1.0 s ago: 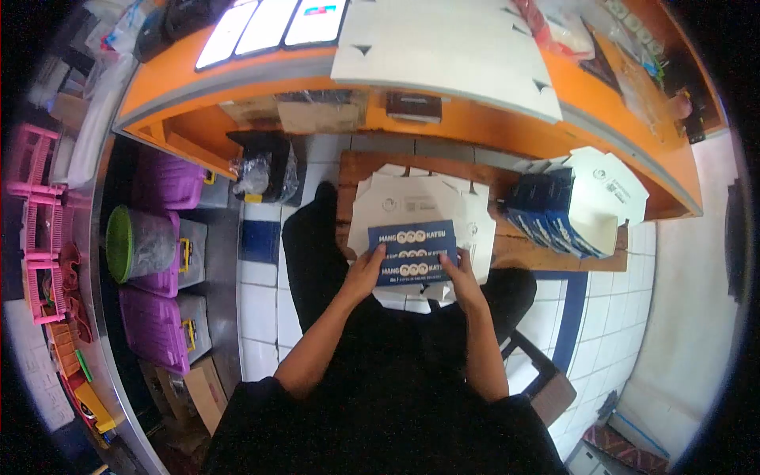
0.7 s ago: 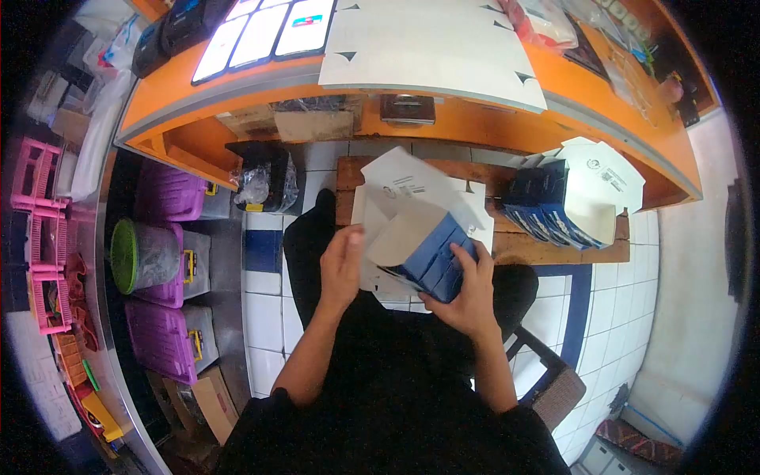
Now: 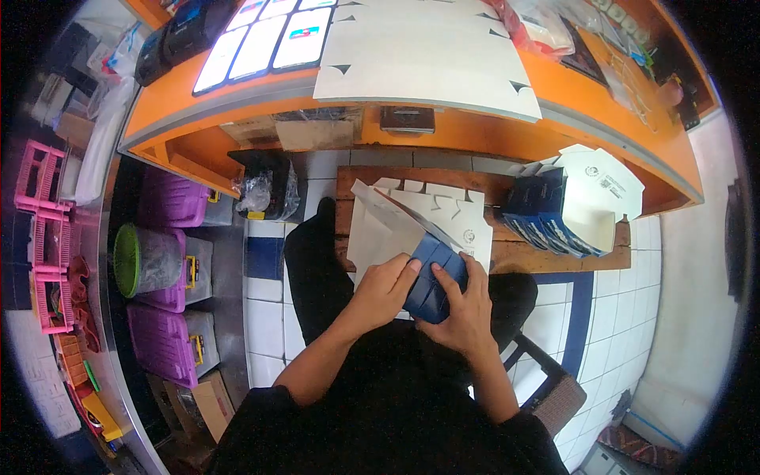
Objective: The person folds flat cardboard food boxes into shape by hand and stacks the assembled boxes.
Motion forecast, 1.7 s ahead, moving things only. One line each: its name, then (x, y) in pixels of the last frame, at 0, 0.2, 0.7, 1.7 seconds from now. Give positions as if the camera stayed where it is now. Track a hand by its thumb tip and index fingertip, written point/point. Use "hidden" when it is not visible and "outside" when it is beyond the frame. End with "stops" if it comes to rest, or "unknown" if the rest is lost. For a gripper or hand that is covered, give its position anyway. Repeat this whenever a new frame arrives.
nested stack of three blue and white food boxes: (427, 266) (429, 265) (419, 277) (413, 258)
left hand: (417, 261)/(410, 272) (409, 258)/(412, 272) (341, 244)/(365, 263) (381, 250)/(383, 256)
right hand: (424, 317)/(437, 265) (428, 317)/(442, 263) (468, 287)/(458, 269) (446, 261)/(450, 257)

